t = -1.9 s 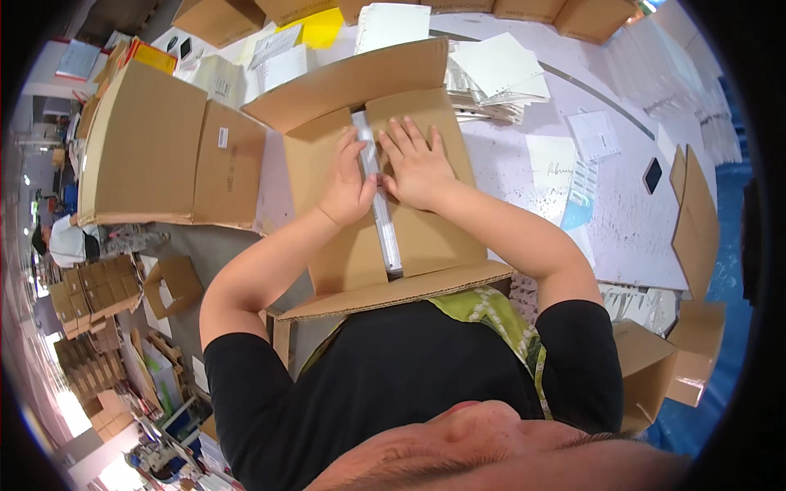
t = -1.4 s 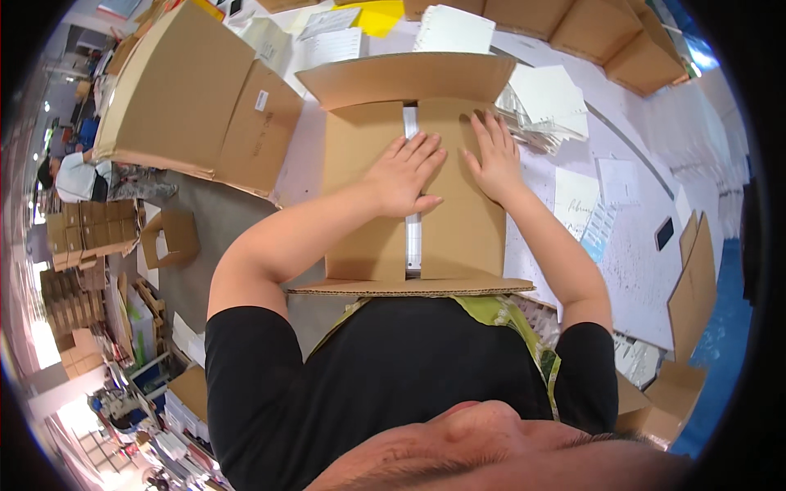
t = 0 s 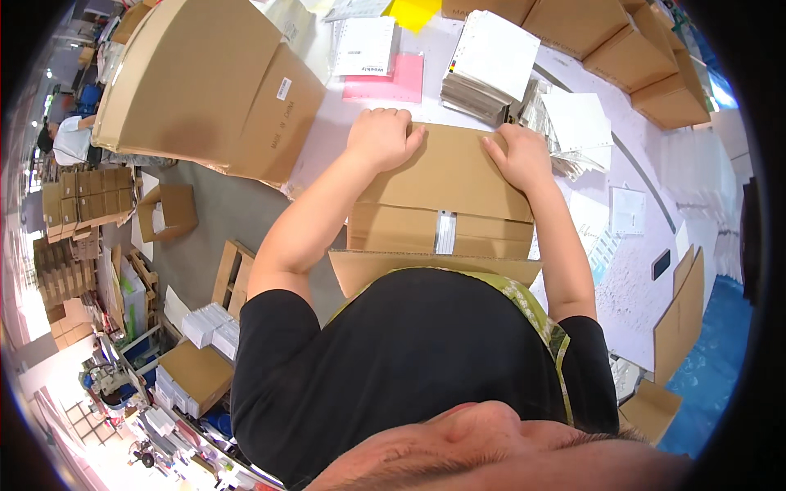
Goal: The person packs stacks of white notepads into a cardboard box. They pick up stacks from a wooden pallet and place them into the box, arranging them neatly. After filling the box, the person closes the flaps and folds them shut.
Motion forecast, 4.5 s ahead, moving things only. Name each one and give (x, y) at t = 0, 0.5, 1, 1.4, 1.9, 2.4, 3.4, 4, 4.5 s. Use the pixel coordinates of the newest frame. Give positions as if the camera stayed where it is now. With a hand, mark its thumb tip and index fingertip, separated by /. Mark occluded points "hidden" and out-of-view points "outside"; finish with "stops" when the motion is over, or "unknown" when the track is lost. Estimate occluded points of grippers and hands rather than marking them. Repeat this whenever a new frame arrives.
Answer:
cardboard box of white notepads: (442, 203) (445, 203) (439, 211) (435, 213) (440, 215) (450, 218) (445, 225) (444, 243) (456, 240)
left hand: (420, 131)/(401, 130) (416, 201)/(422, 151) (405, 224)/(417, 187) (411, 202)/(416, 171) (406, 175)/(412, 151) (418, 203)/(427, 177) (395, 246)/(406, 215) (396, 264)/(392, 242) (479, 279)/(471, 260)
right hand: (486, 141)/(502, 137) (505, 257)/(501, 203) (480, 210)/(492, 167) (479, 253)/(492, 221) (514, 248)/(512, 224) (544, 232)/(540, 206) (532, 246)/(530, 220) (546, 248)/(559, 219) (551, 280)/(564, 269)

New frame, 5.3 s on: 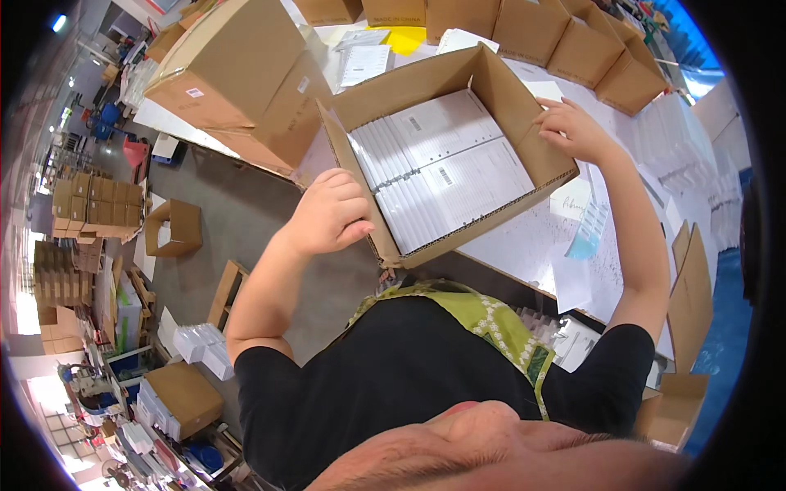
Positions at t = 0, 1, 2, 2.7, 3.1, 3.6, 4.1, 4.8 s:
cardboard box of white notepads: (440, 166) (439, 179) (424, 179) (444, 172) (444, 177) (434, 179) (433, 170) (438, 175)
left hand: (373, 224)/(362, 216) (412, 167)/(417, 153) (411, 101)/(401, 113) (462, 182)/(452, 129) (476, 183)/(462, 132) (472, 182)/(461, 142) (369, 144)/(367, 108) (416, 192)/(399, 156)
right hand: (550, 138)/(547, 137) (475, 151)/(476, 143) (450, 204)/(456, 175) (516, 202)/(523, 197) (554, 95)/(540, 86) (476, 119)/(475, 100) (468, 128)/(466, 104) (463, 136)/(456, 112)

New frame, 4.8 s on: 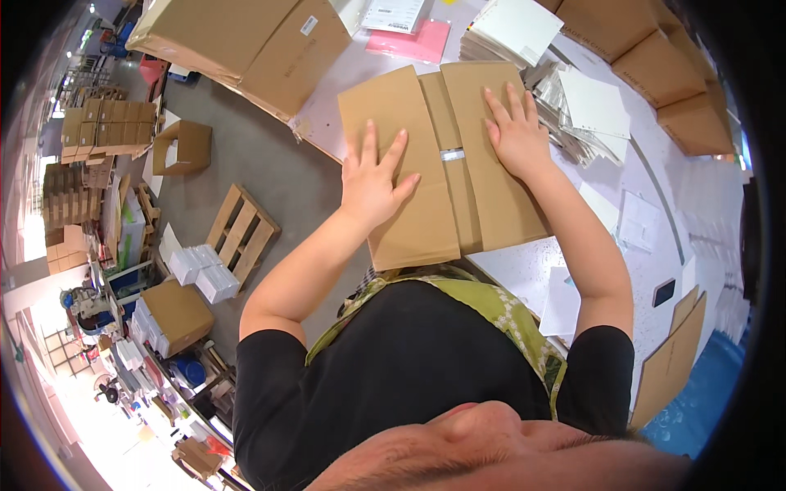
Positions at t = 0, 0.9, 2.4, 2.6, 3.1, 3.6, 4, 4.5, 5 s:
left hand: (414, 181)/(401, 134) (454, 154)/(463, 108) (436, 132)/(439, 91) stops
right hand: (489, 123)/(487, 92) (469, 127)/(495, 106) unknown

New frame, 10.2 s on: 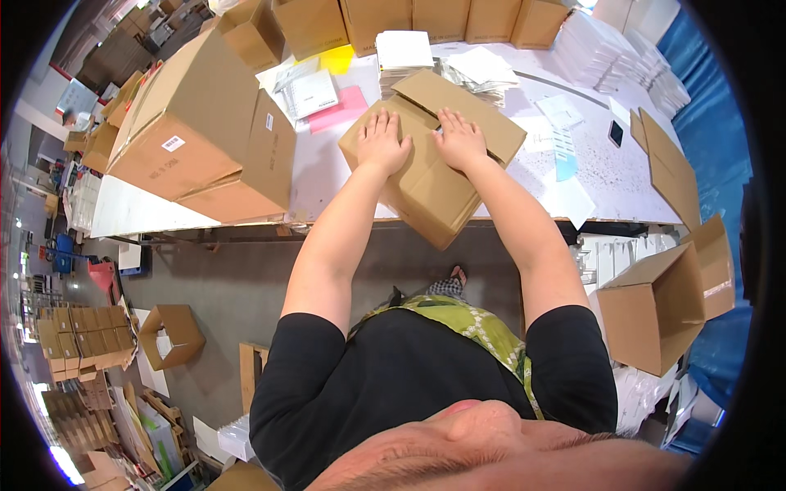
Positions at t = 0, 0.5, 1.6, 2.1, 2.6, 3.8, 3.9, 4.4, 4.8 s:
cardboard box of white notepads: hidden (433, 156) (430, 154) (444, 141) (439, 136) (441, 129) stops

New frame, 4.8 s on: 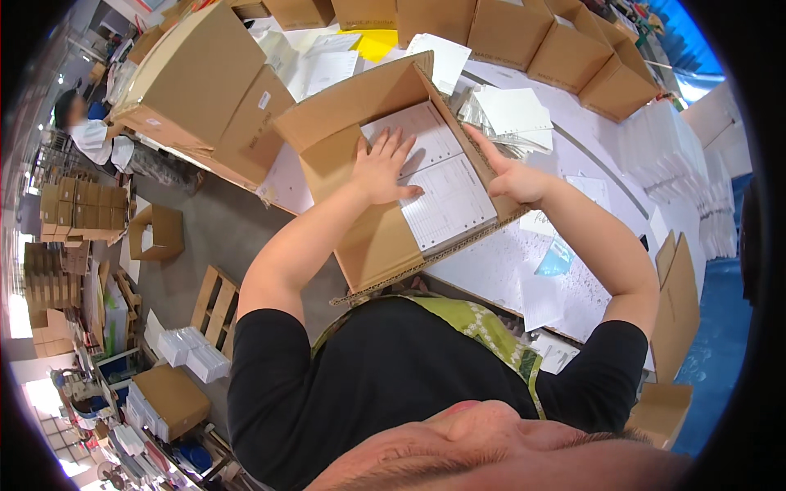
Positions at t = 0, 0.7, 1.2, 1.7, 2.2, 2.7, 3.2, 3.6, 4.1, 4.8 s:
cardboard box of white notepads: (405, 182) (401, 188) (401, 188) (398, 205) (417, 206) (405, 206) (403, 199) (401, 202) (396, 214) (397, 210)
left hand: (416, 190)/(410, 139) (417, 184)/(417, 160) (416, 194)/(420, 169) (394, 182)/(392, 147) (380, 165)/(384, 143) (398, 180)/(397, 139) (413, 187)/(411, 150) (413, 184)/(409, 149) (411, 193)/(408, 170) (380, 125)/(377, 127)
right hand: (485, 195)/(460, 129) (450, 115)/(440, 111) (426, 109)/(422, 100) (452, 135)/(453, 131) (469, 133)/(473, 128) (451, 139)/(460, 133) (453, 136)/(461, 127) (445, 120)/(440, 110) (446, 169)/(434, 156) (437, 189)/(430, 175)

